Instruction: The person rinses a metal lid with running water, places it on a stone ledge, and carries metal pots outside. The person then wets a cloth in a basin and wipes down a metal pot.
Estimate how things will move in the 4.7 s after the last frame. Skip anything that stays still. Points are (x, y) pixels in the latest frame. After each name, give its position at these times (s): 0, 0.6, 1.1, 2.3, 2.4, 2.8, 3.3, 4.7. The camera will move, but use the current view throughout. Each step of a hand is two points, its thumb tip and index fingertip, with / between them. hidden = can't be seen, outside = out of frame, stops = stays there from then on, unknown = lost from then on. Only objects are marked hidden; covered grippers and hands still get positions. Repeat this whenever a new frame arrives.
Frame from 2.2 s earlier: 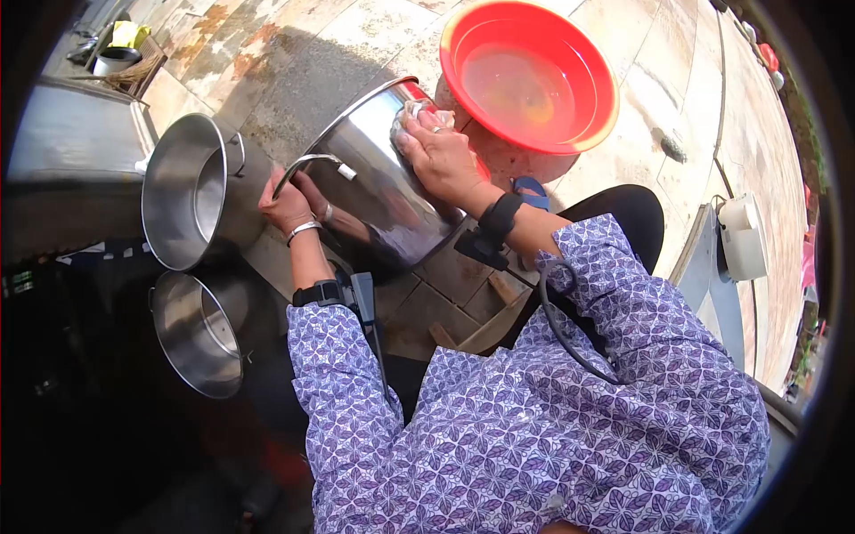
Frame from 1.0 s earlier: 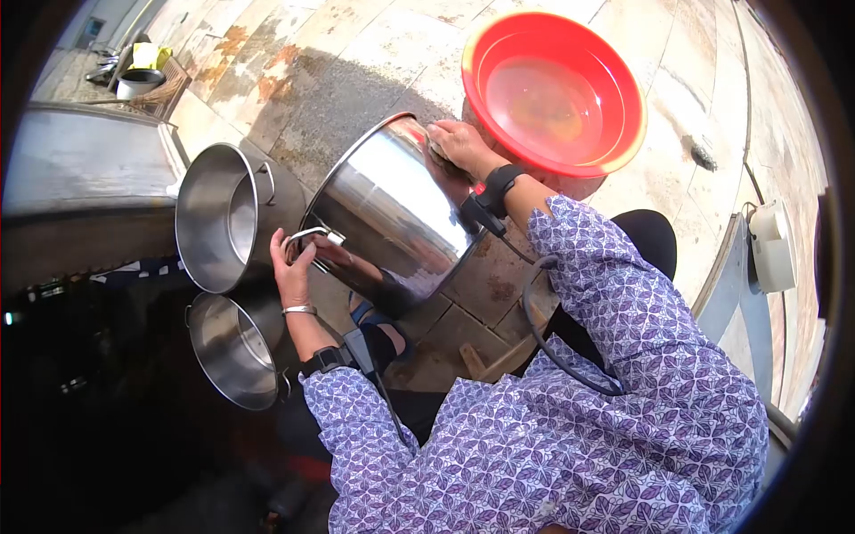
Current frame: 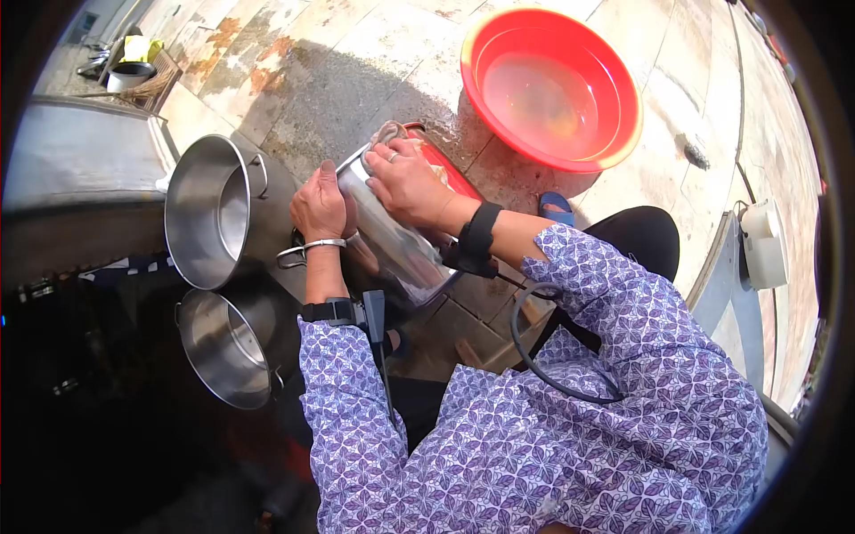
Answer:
shiny steel stockpot: (387, 224) (384, 222) (392, 225) (398, 218) (402, 212) (396, 205) (397, 201) (419, 216)
stained white cloth: (393, 142) (408, 133) (390, 130) (426, 128) (433, 125) (436, 133) (389, 249) (467, 147)
left hand: (329, 160)/(333, 175) (321, 160)/(329, 174) (335, 166)/(330, 188) (362, 146)/(347, 174) (365, 150)/(346, 176) (355, 147)/(335, 170) (354, 138)/(335, 164) (431, 140)/(402, 145)
right hand: (376, 178)/(372, 156) (405, 149)/(401, 137) (407, 138)/(398, 127) (433, 150)/(428, 129) (436, 141)/(430, 126) (436, 147)/(434, 141) (426, 279)/(406, 264) (460, 172)/(458, 162)

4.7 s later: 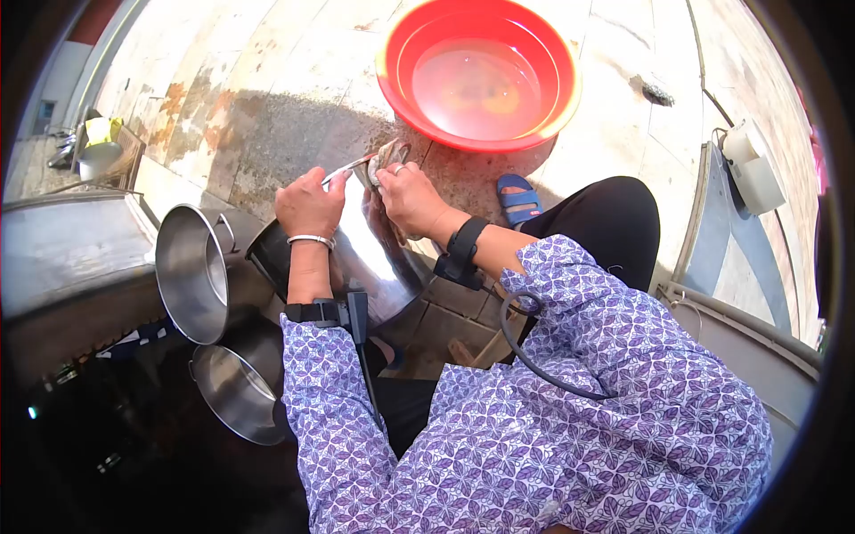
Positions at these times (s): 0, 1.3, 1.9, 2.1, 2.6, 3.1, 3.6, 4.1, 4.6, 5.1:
shiny steel stockpot: (353, 243) (336, 260) (320, 265) (319, 268) (326, 252) (319, 249) (328, 236) (331, 243) (367, 211) (352, 218)
stained white cloth: (386, 163) (404, 190) (323, 228) (348, 220) (377, 188) (340, 184) (393, 207) (370, 188) (333, 141) (361, 150)
left hand: (345, 169)/(321, 182) (331, 208)/(308, 230) (304, 193)/(303, 211) (303, 190)/(306, 209) (268, 187)/(274, 203) (247, 203)/(263, 218) (251, 199)/(261, 215) (303, 193)/(290, 212) (276, 213)/(288, 216) (258, 241)/(276, 240)
right hand: (385, 189)/(382, 180) (402, 190)/(404, 178) (328, 221)/(326, 212) (352, 220)/(353, 208) (375, 168)/(376, 168) (344, 182)/(337, 172) (388, 190)/(386, 193) (362, 164)/(354, 169) (340, 152)/(335, 145) (334, 124)/(335, 128)

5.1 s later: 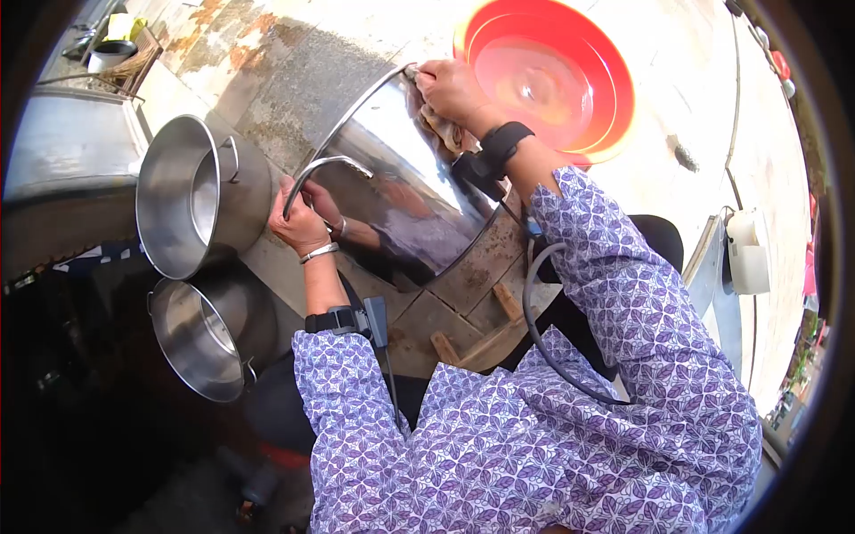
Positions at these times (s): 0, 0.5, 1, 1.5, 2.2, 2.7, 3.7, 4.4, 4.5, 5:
shiny steel stockpot: (401, 180) (391, 179) (390, 183) (391, 181) (406, 168) (401, 169) (355, 197) (355, 203) (352, 203) (367, 198)
stained white cloth: (433, 112) (384, 81) (415, 109) (421, 102) (389, 182) (412, 104) (337, 112) (305, 150) (301, 164) (348, 190)
left hand: (285, 174)/(302, 180) (293, 167)/(307, 176) (329, 158)/(315, 161) (323, 153)/(315, 166) (311, 159)/(312, 169) (313, 165)/(299, 164) (284, 152)/(288, 172) (269, 189)/(275, 215) (270, 190)/(275, 218) (278, 179)/(279, 208)
right hand: (416, 74)/(412, 79) (372, 92)/(372, 86) (388, 74)/(390, 75) (393, 64)/(401, 67) (411, 235)/(390, 206) (406, 144)/(408, 115) (335, 124)/(323, 110) (336, 226)/(305, 186) (336, 211)/(307, 182) (389, 272)/(353, 228)

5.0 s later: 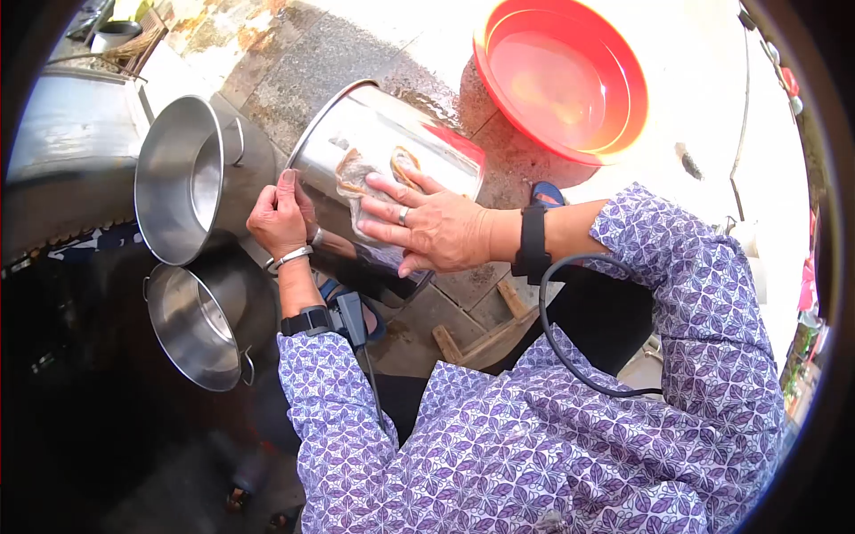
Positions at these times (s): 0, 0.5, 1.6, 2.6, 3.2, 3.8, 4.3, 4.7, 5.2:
shiny steel stockpot: (382, 191) (379, 191) (327, 172) (329, 161) (328, 148) (335, 156) (324, 166) stops
stained white cloth: (366, 183) (468, 150) (400, 123) (534, 94) (507, 106) (377, 83) (333, 53) (305, 98) (345, 155)
left hand: (290, 167)/(288, 197) (298, 147)/(293, 175) (223, 211)/(240, 221) (215, 193)/(228, 205) (218, 188)/(229, 198) (221, 193)/(234, 203) (216, 208)/(230, 214) (215, 197)/(226, 209) (215, 200)/(227, 213)
right hand: (405, 269)/(370, 222) (463, 124)/(459, 128) (383, 150)/(385, 125) (541, 110)/(538, 100) (499, 104)/(500, 104) (387, 76)/(377, 68) (328, 53)/(333, 47) (320, 121)/(303, 92) (354, 198)/(334, 165)

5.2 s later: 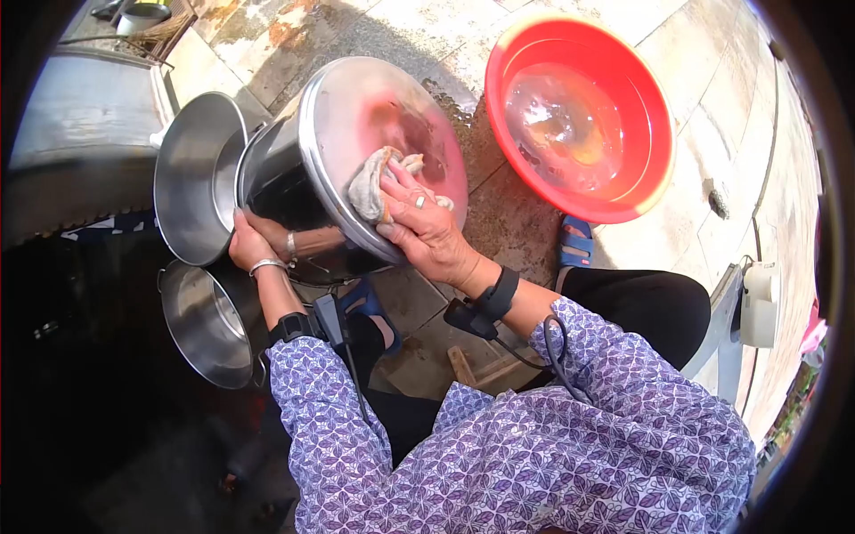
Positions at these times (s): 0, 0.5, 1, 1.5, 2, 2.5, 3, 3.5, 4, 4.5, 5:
shiny steel stockpot: (350, 174) (353, 175) (352, 171) (347, 171) (349, 167) (359, 169) (359, 163) (383, 190) (392, 198) (400, 202) (398, 212)
stained white cloth: (379, 182) (439, 165) (408, 83) (363, 61) (323, 139) (462, 165) (384, 122) (423, 104) (333, 155) (334, 124) (317, 131)
left hand: (237, 205)/(249, 218) (238, 213)/(250, 223) (239, 213)/(250, 223) (238, 206)/(247, 212) (238, 201)/(249, 212) (242, 206)/(251, 216) (243, 195)/(254, 203) (284, 182)/(293, 198) (291, 205)/(309, 209) (299, 208)/(329, 207) (299, 227)/(331, 221)
right hand: (385, 227)/(367, 192) (431, 183)/(434, 157) (401, 85)/(398, 85) (352, 61)/(361, 62) (342, 178)/(331, 151) (463, 173)/(459, 159) (383, 157)/(375, 123) (428, 114)/(428, 111) (352, 198)/(328, 174) (337, 143)/(326, 135) (320, 142)/(323, 138)

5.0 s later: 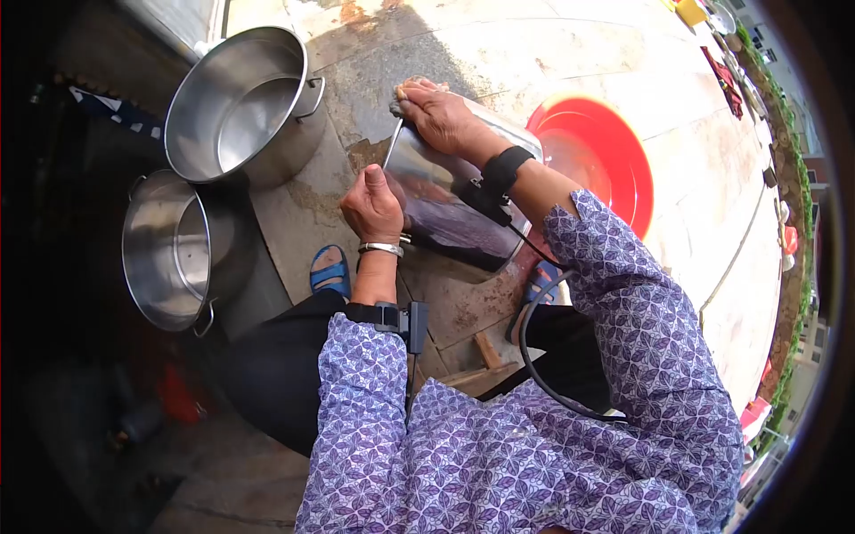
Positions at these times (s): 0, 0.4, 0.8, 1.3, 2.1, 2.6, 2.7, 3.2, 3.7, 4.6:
shiny steel stockpot: (457, 187) (460, 182) (454, 192) (451, 204) (458, 219) (459, 218) (457, 218) (455, 215) (453, 217) (489, 247)
stained white cloth: (403, 99) (384, 142) (380, 178) (419, 128) (420, 171) (434, 228) (486, 157) (488, 204) (514, 178) (529, 198)
left hand: (372, 162)/(384, 177) (387, 163)/(384, 186) (378, 195)/(376, 200) (373, 199)/(370, 214) (385, 162)/(378, 189) (394, 166)/(385, 188) (391, 168)/(381, 191) (380, 177)/(379, 190) (399, 169)/(386, 181) (496, 174)/(461, 182)
right hand: (403, 108)/(404, 107) (394, 139)/(392, 132) (397, 224)/(372, 201) (417, 144)/(405, 123) (430, 196)/(426, 167) (454, 254)/(438, 235) (484, 178)/(478, 160) (481, 238)/(481, 207) (515, 184)/(511, 181) (536, 193)/(536, 192)

